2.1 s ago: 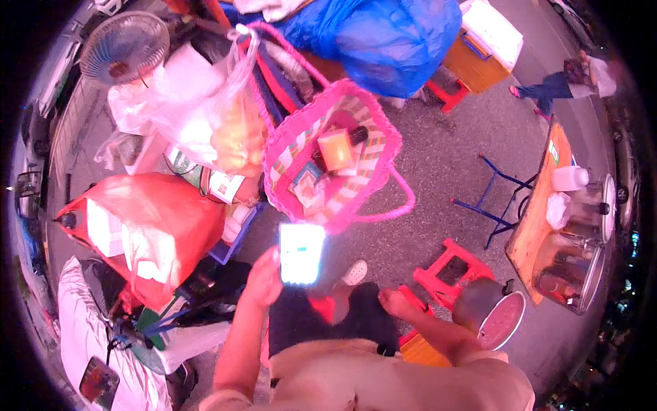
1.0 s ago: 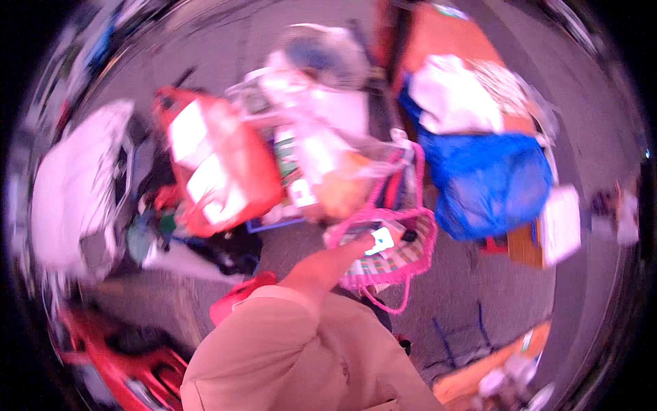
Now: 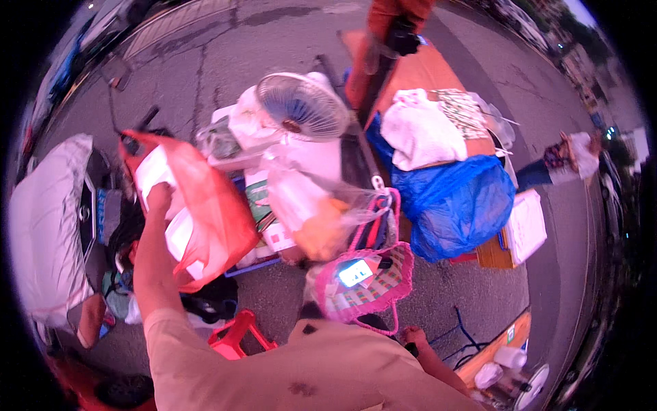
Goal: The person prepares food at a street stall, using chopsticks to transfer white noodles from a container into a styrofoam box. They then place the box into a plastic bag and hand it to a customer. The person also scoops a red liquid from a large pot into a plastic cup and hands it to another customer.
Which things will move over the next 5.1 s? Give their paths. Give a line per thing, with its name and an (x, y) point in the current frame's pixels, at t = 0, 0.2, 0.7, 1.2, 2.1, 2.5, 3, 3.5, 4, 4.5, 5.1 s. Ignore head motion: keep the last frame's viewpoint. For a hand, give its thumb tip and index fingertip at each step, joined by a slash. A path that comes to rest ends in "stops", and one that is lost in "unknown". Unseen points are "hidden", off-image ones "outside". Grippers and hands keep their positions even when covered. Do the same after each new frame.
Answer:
white foam clamshell box: (156, 175) (162, 182) (293, 238) (465, 271) (466, 224) (472, 211) (447, 171) (420, 121) (424, 124) (424, 116) (424, 132)
blue plastic cover sheet: (454, 203) (454, 203) (454, 203) (454, 203) (454, 203) (465, 189) (468, 164) (467, 153) stops
pair of long wooden chopsticks: hidden hidden hidden hidden hidden hidden hidden (437, 211) (438, 209) (468, 189) (454, 211)
left hand: (172, 188)/(168, 191) (148, 178)/(148, 179) (318, 308)/(319, 301) (461, 303)/(473, 286) (458, 207)/(454, 212) (464, 196)/(466, 204) (447, 147)/(435, 155) (420, 102)/(408, 108) (415, 108)/(412, 109) (414, 105)/(409, 103) (413, 123)/(410, 118)
right hand: (404, 328)/(402, 330) (410, 324)/(408, 326) (436, 287)/(429, 284) (469, 267)/(464, 257) (491, 204)/(487, 212) (496, 199)/(492, 205) (487, 138)/(481, 140) (435, 224)/(429, 221) (433, 222)/(431, 219) (464, 190)/(464, 189) (452, 214)/(450, 213)

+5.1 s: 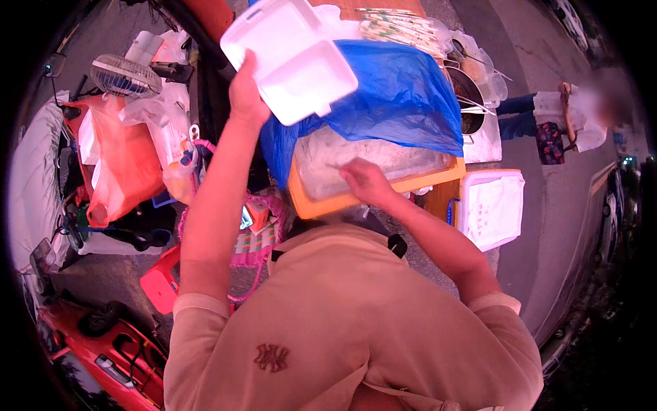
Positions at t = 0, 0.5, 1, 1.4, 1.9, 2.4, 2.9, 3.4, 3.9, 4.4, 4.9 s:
white foam clamshell box: (291, 60) (363, 101) (368, 28) (299, 120) (295, 184) (341, 120) (340, 125) (348, 123) (342, 116) (335, 117) (343, 123)
blue plastic cover sheet: (385, 98) (385, 98) (376, 91) (366, 74) stops
pair of long wooden chopsticks: (351, 171) (354, 160) (357, 151) (397, 152) (432, 142) (467, 131) (433, 152) (379, 163) (432, 159) (441, 143) (420, 161)
portion of white noodles: (364, 156) (364, 156) (364, 156) (393, 140) (414, 129) (446, 131) (517, 156) (395, 139) (392, 134) (375, 138) (385, 142)
left hand: (251, 51)/(268, 44) (338, 74)/(350, 80) outside (270, 102)/(282, 100) (281, 187)/(285, 175) (336, 130)/(333, 127) (317, 124)/(339, 125) (324, 119)/(340, 121) (314, 113)/(341, 115) (316, 117)/(335, 120) (316, 122)/(339, 123)
right hand: (346, 175)/(344, 172) (375, 144)/(370, 142) (346, 148)/(346, 148) (388, 145)/(386, 143) (448, 141)/(443, 141) (493, 130)/(485, 132) (427, 151)/(425, 144) (375, 178)/(379, 172) (439, 150)/(430, 148) (466, 145)/(457, 142) (416, 159)/(412, 151)

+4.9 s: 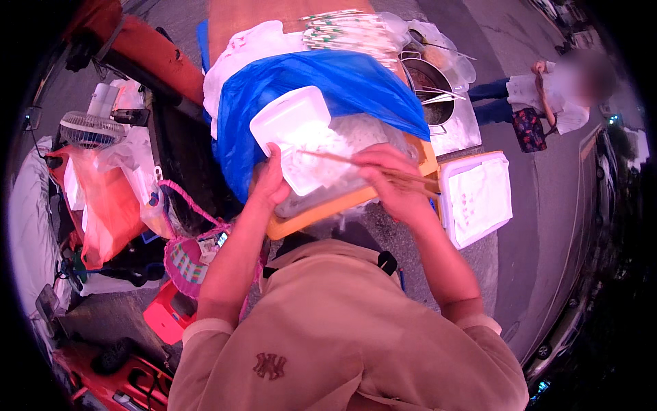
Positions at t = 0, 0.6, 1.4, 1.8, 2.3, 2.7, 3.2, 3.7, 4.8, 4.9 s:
white foam clamshell box: (300, 139) (290, 128) (305, 147) (292, 134) (293, 121) (301, 124) (304, 128) (305, 121) (320, 149) (321, 152)
pair of long wooden chopsticks: (370, 169) (373, 166) (407, 155) (385, 163) (352, 165) (401, 163) (370, 180) (445, 157) (432, 152) (430, 155)
portion of white noodles: (316, 159) (310, 144) (318, 168) (305, 156) (308, 145) (315, 147) (316, 153) (315, 144) (332, 167) (330, 171)
left hand: (271, 143)/(298, 140) (256, 128)/(293, 123) (273, 148)/(305, 145) (263, 141)/(290, 138) (258, 123)/(299, 123) (260, 126)/(302, 123) (266, 126)/(306, 125) (263, 117)/(307, 116) (281, 143)/(322, 144) (281, 146)/(325, 149)
right hand: (364, 167)/(361, 159) (387, 150)/(379, 156) (405, 137)/(398, 144) (382, 163)/(383, 158) (364, 191)/(364, 183) (406, 148)/(395, 145) (364, 182)/(363, 172) (458, 143)/(446, 140) (452, 134)/(435, 136) (432, 133)/(419, 139)

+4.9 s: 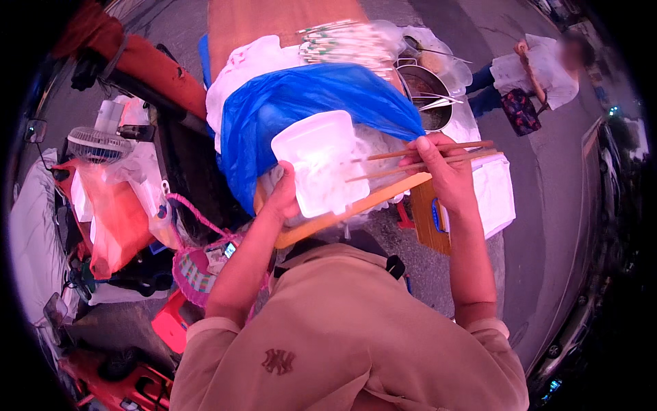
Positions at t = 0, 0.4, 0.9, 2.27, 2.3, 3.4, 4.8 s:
white foam clamshell box: (321, 162) (304, 149) (306, 141) (243, 200) (242, 201) (374, 144) (403, 105)
pair of long wooden chopsticks: (423, 160) (424, 161) (410, 170) (299, 197) (295, 198) hidden hidden
portion of white noodles: (331, 180) (315, 166) (321, 157) hidden hidden hidden (406, 111)
long metal ladle: (434, 104) (434, 104) (434, 104) (434, 104) (434, 104) (434, 104) (447, 120)
left hand: (282, 158)/(325, 159) (262, 149)/(304, 142) (253, 148)/(313, 135) (221, 208)/(228, 184) (219, 210)/(226, 185) (360, 132)/(350, 121) (368, 76)/(394, 86)
right hand: (424, 139)/(413, 145) (431, 148)/(421, 151) (408, 170)/(404, 163) (308, 202)/(303, 196) (300, 205)/(295, 199) (444, 122)/(448, 120) (462, 130)/(455, 130)

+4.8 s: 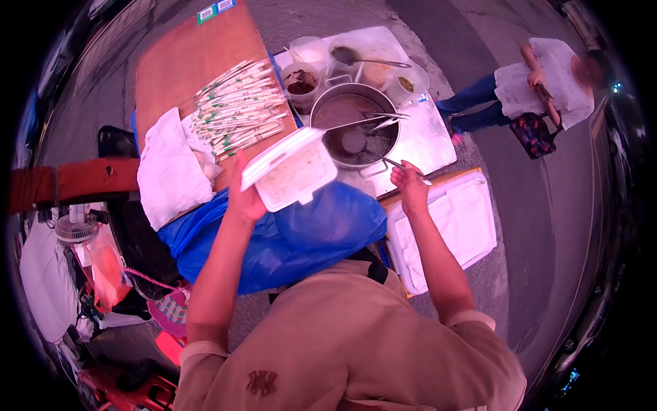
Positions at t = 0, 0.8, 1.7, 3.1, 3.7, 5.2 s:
white foam clamshell box: (291, 170) (332, 125) (343, 120) (352, 148) (423, 246) (439, 247)
portion of white noodles: (296, 177) (334, 133) (345, 129) hidden hidden hidden
long metal ladle: (382, 157) (421, 134) (418, 132) (383, 160) (376, 124) (376, 124)
left hand: (238, 151)/(281, 146) (289, 110)/(330, 108) (294, 107)/(338, 102) (310, 133)/(329, 123) (405, 230)/(415, 210) (318, 273)/(317, 269)
right hand: (409, 164)/(402, 162) (479, 142)/(465, 140) (450, 166)/(447, 152) (390, 164)/(387, 159) (437, 260)/(419, 252) (344, 261)/(340, 261)

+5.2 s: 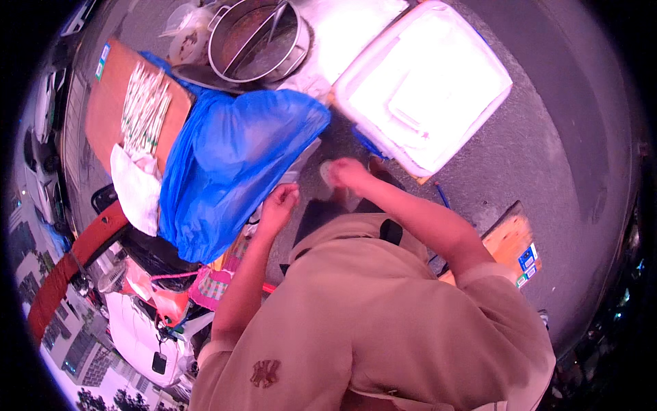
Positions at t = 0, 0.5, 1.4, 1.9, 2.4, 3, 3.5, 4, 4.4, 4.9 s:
white foam clamshell box: (426, 103) (426, 103) (426, 103) (426, 103) (426, 103) (428, 115) (424, 104) (416, 88) (427, 85) (427, 85)
thin clear plastic bag: (303, 159) (318, 157) (370, 167) (386, 168) (385, 129) (415, 68) (409, 118) (420, 102) (431, 100) (437, 94)
left hand: (296, 193)/(297, 189) (291, 208)/(294, 202) (363, 154)/(363, 158) (395, 152)/(394, 146) (324, 117)/(331, 110) (366, 39)/(373, 39) (372, 88)/(381, 89) (381, 89)/(374, 75) (386, 87)/(383, 72) (403, 92)/(404, 66)
right hand: (330, 168)/(328, 170) (337, 155)/(341, 157) (374, 169)/(381, 173) (394, 149)/(399, 125) (440, 98)/(446, 97) (444, 115)/(442, 107) (448, 107)/(446, 99) (451, 84)/(465, 78) (467, 88)/(463, 89) (466, 92)/(463, 84)

